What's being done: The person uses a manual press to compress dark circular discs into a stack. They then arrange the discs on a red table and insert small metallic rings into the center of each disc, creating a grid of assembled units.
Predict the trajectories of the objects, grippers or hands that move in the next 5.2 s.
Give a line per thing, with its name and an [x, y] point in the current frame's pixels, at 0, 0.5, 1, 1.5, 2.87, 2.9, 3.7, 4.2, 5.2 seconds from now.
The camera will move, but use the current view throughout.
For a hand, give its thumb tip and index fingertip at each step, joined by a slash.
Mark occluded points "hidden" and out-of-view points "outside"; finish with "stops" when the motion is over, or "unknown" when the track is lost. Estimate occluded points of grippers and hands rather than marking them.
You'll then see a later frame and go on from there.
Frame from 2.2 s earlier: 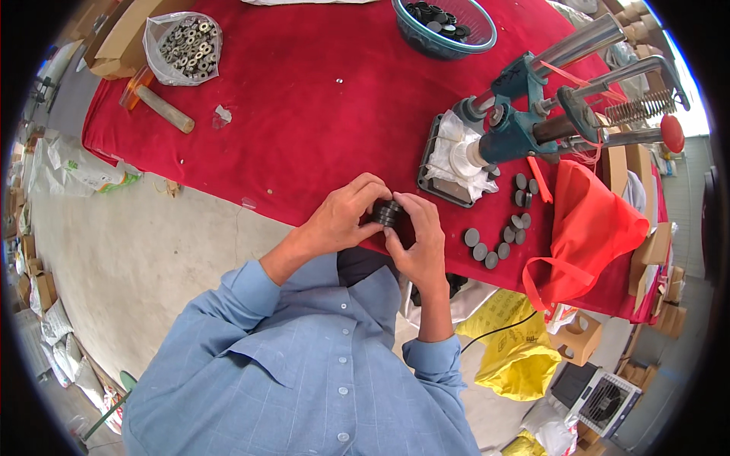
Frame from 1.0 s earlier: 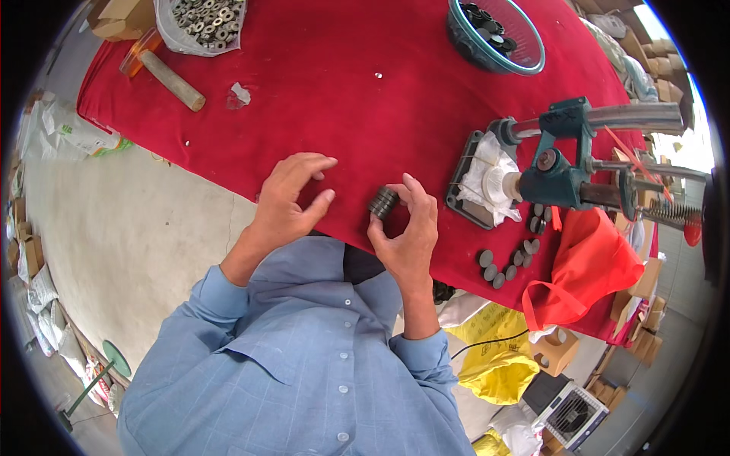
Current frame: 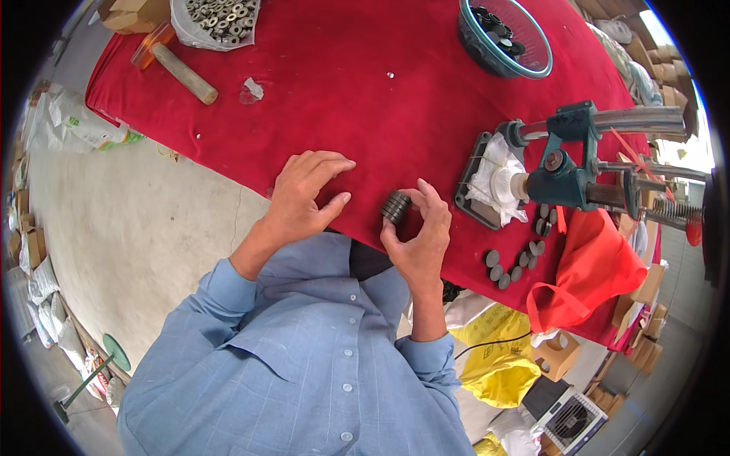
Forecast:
stack of dark discs: [395, 206] [406, 215] [400, 234] [398, 243] [392, 263] [392, 263] [428, 253] [406, 255] [402, 258]
left hand: [341, 196]/[351, 166] [341, 197]/[352, 169] [381, 258]/[397, 203] [384, 238]/[402, 219] [378, 269]/[388, 250] [377, 269]/[388, 250] [375, 250]/[389, 209] [373, 258]/[407, 228] [389, 281]/[405, 240]
right hand: [390, 221]/[420, 181] [397, 228]/[433, 191] [392, 247]/[427, 205] [378, 259]/[397, 221] [384, 268]/[406, 248] [382, 267]/[405, 246] [433, 253]/[434, 231] [387, 257]/[407, 239] [407, 257]/[407, 244]

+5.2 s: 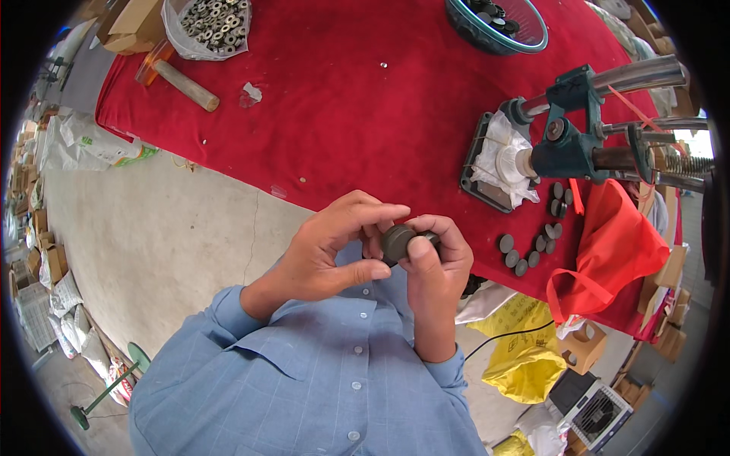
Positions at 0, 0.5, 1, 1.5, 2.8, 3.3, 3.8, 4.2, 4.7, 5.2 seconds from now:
stack of dark discs: [404, 244] [399, 245] [426, 259] hidden hidden hidden hidden hidden hidden hidden
bunch of pressed dark discs: [540, 242] [540, 242] [540, 242] [541, 249] [522, 246] [523, 279] [537, 286] hidden hidden hidden
left hand: [390, 268]/[403, 223] [383, 260]/[395, 217] [407, 274]/[421, 245] [487, 281]/[519, 240] [506, 268]/[538, 215] [509, 296]/[548, 263] [529, 296]/[549, 277] [526, 296]/[545, 282] [491, 295]/[503, 286] [434, 215]/[442, 199]
right hand: [409, 243]/[410, 230] [413, 231]/[397, 224] [432, 258]/[426, 237] [517, 293]/[517, 293] [534, 216]/[536, 204] [538, 276]/[541, 267] [550, 279]/[542, 270] [552, 276]/[545, 267] [551, 267]/[550, 261] [518, 275]/[514, 273]

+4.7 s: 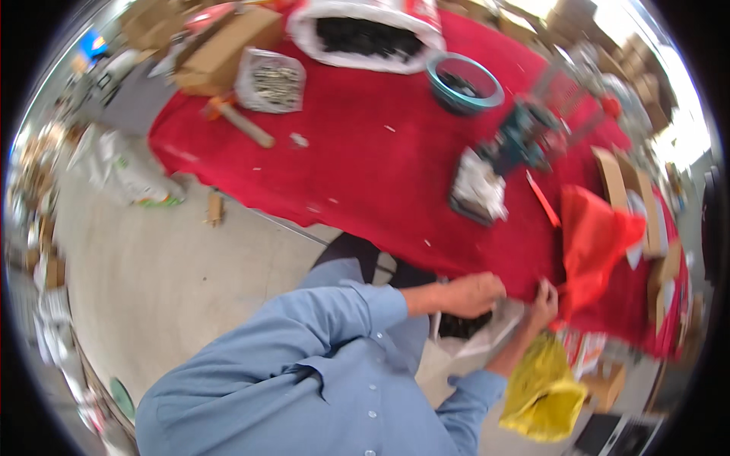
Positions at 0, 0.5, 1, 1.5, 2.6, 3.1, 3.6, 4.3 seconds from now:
handful of dark disc shells: hidden hidden hidden hidden [374, 132] [357, 153] [375, 148] [375, 156]
left hand: [490, 306]/[499, 296] [426, 229]/[431, 217] [345, 52]/[335, 46] [358, 50]/[347, 41] [370, 133]/[375, 124] [344, 131]/[346, 113] [360, 153]/[361, 124] [381, 142]/[385, 132]
right hand: [543, 280]/[541, 278] [509, 281]/[506, 282] [399, 58]/[404, 55] [377, 48]/[392, 40] [380, 117]/[380, 104] [353, 132]/[361, 111] [396, 164]/[410, 141] [404, 137]/[409, 128]

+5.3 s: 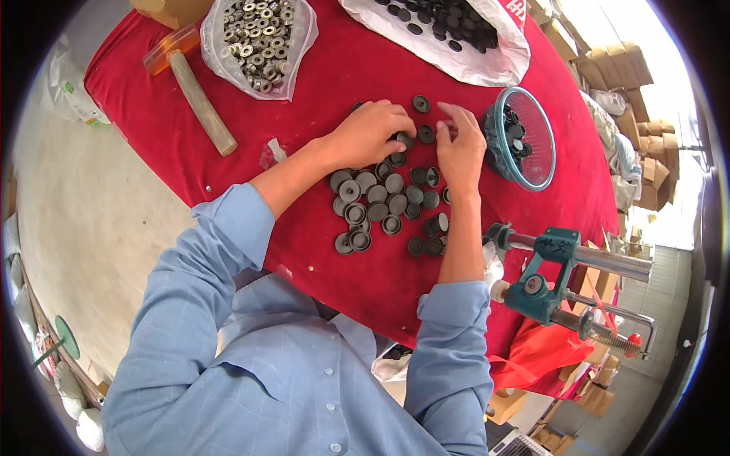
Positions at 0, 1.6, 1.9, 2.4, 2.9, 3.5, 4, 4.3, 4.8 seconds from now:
left hand: [399, 147]/[412, 136] [355, 116]/[352, 108] [343, 126]/[342, 117] [350, 156]/[355, 137] [335, 213]/[348, 189] [309, 165]/[301, 161] [332, 193]/[338, 172] [331, 199]/[339, 179] [328, 208]/[335, 185]
right hand: [437, 124]/[437, 109] [416, 150]/[424, 144] [412, 163]/[417, 149] [405, 200]/[408, 186] [419, 204]/[419, 198] [442, 181]/[448, 168] [373, 200]/[387, 180] [370, 207]/[383, 186] [386, 172]/[398, 161]

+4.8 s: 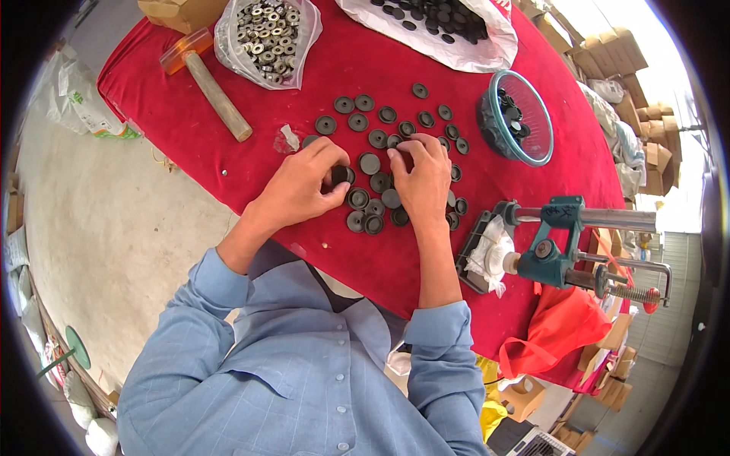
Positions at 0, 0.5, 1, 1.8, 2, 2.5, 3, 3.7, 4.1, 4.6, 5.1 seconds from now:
dark disc shell: hidden hidden hidden [348, 191] [336, 213] hidden hidden [320, 194] stops
dark disc shell: hidden hidden [372, 224] [371, 225] [376, 243] stops
left hand: [339, 189]/[344, 167] [310, 195]/[309, 184] [335, 171]/[338, 155] [332, 201]/[339, 176] [322, 217]/[332, 196] [346, 201]/[361, 184] [352, 184]/[355, 169] [387, 179]/[395, 164] [414, 185]/[421, 170] [402, 161]/[401, 153] [394, 173]/[405, 156]
right hand: [392, 155]/[403, 143] [366, 175]/[376, 151] [402, 252]/[415, 244] [364, 239]/[376, 216] [369, 252]/[380, 229] [389, 210]/[394, 191] [400, 212]/[413, 192] [427, 262]/[440, 250] [447, 208]/[456, 198] [461, 179]/[469, 172] [434, 173]/[439, 161]

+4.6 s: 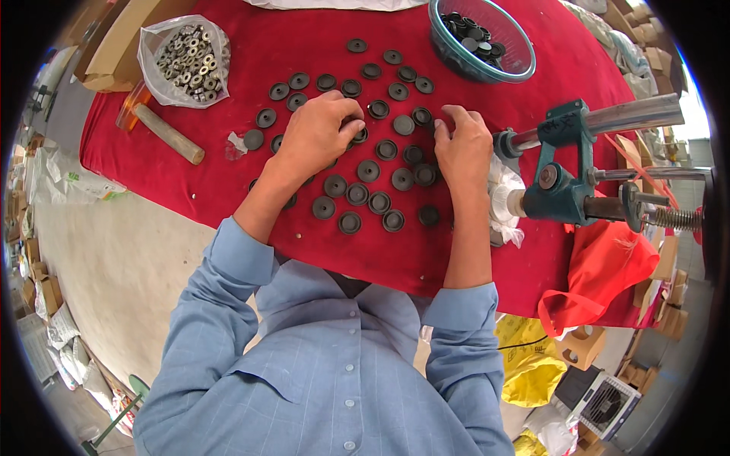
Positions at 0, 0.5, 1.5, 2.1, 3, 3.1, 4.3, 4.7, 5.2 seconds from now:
dark disc shell: [253, 139] [253, 139] [253, 139] [253, 139] hidden hidden hidden [272, 98] [297, 129]
left hand: [361, 124]/[359, 116] [358, 139]/[363, 118] [280, 213]/[285, 205] [283, 218]/[275, 196] [310, 159]/[270, 107] [302, 131]/[268, 83] [332, 137]/[347, 118] [281, 112]/[281, 91] [298, 139]/[297, 122]
right hand: [438, 122]/[444, 112] [403, 126]/[404, 110] [434, 189]/[426, 171] [432, 218]/[429, 194] [403, 138]/[429, 106] [413, 103]/[431, 77] [413, 161]/[413, 134] [431, 184]/[431, 161] [435, 195]/[434, 174]

